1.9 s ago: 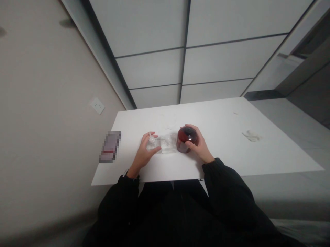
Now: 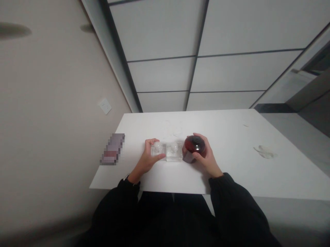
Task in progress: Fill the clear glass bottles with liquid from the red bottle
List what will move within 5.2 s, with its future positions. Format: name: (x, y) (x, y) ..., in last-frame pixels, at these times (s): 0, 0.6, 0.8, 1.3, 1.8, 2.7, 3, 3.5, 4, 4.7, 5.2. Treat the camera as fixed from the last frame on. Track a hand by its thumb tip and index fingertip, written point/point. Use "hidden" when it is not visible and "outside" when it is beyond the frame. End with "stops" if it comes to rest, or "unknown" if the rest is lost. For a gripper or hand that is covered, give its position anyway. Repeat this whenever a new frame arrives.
clear bottle top with tube: (156, 146) (155, 146) (156, 145) (156, 146) (155, 145) (149, 138) (151, 138) (152, 138) (139, 126) (165, 122) hidden
left hand: (164, 154)/(156, 144) (164, 154)/(156, 144) (165, 154)/(157, 142) (164, 154)/(156, 143) (162, 154)/(155, 140) (152, 142)/(145, 129) (154, 143)/(148, 130) (154, 142)/(148, 129) (143, 128)/(137, 120) (165, 123)/(164, 121) (174, 139)/(177, 132)

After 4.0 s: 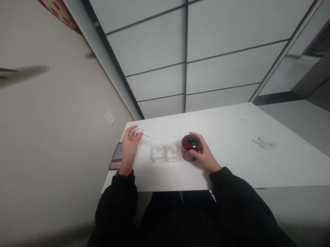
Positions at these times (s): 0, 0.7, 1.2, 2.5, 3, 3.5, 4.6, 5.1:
clear bottle top with tube: (140, 132) (166, 124) hidden (170, 125) stops
clear bottle top with tube: (172, 148) (172, 148) (172, 148) (172, 145) (173, 146) (172, 145) (169, 138) (169, 137)
left hand: (144, 133)/(139, 127) (166, 127)/(165, 125) (172, 140)/(175, 133) (175, 152)/(178, 136) (170, 154)/(179, 134) (171, 151)/(180, 132) (172, 144)/(175, 132) (172, 143)/(175, 130)

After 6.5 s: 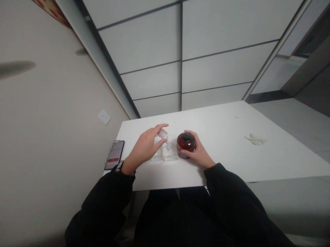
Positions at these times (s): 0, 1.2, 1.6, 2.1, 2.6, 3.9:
clear bottle top with tube: (163, 134) (163, 127) (163, 128) hidden hidden hidden
small black round cap: (187, 137) (187, 137) (187, 137) (187, 137) (187, 138) (184, 125)
left hand: (165, 140)/(168, 126) (165, 126)/(164, 122) (163, 128)/(163, 126) (164, 138)/(166, 131) (186, 139)/(194, 137) (183, 128)/(187, 129)

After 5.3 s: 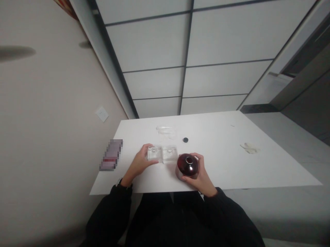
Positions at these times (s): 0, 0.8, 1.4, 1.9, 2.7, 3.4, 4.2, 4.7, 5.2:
square clear glass bottle: (154, 154) (158, 163) (161, 162) (160, 161) (161, 161) (159, 159) (161, 160) stops
left hand: (158, 162)/(152, 147) (163, 174)/(159, 148) (165, 174)/(160, 147) (162, 172)/(158, 148) (164, 173)/(160, 147) (163, 172)/(158, 146) (165, 171)/(162, 148) stops
right hand: (180, 177)/(189, 155) (177, 179)/(185, 154) (177, 179)/(184, 157) (176, 181)/(182, 157) (177, 180)/(183, 157) (241, 157)/(232, 127) (174, 182)/(179, 156) stops

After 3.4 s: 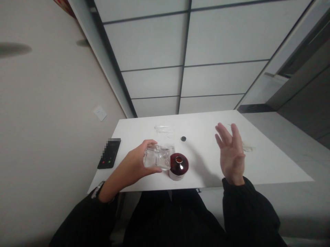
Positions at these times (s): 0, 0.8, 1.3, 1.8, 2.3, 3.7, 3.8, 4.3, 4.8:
left hand: (161, 170)/(156, 144) (162, 169)/(160, 146) (163, 169)/(161, 145) (163, 169)/(162, 145) (162, 169)/(163, 143) (166, 167)/(168, 143) stops
right hand: (236, 154)/(229, 125) (171, 179)/(177, 154) (172, 179)/(177, 154) (172, 180)/(177, 154) (172, 180)/(176, 151) stops

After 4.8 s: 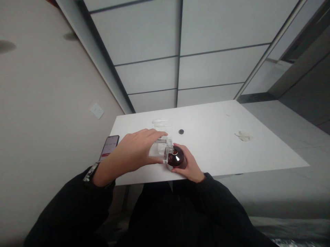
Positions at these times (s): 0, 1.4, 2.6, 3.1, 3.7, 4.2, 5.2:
square clear glass bottle: (160, 149) (160, 147) (161, 146) (162, 146) (164, 146) (165, 147) (169, 149)
left hand: (162, 159)/(165, 136) (160, 158)/(167, 135) (160, 155)/(169, 135) (159, 154)/(170, 135) (160, 153)/(172, 135) (160, 153)/(173, 136) (160, 154)/(174, 140)

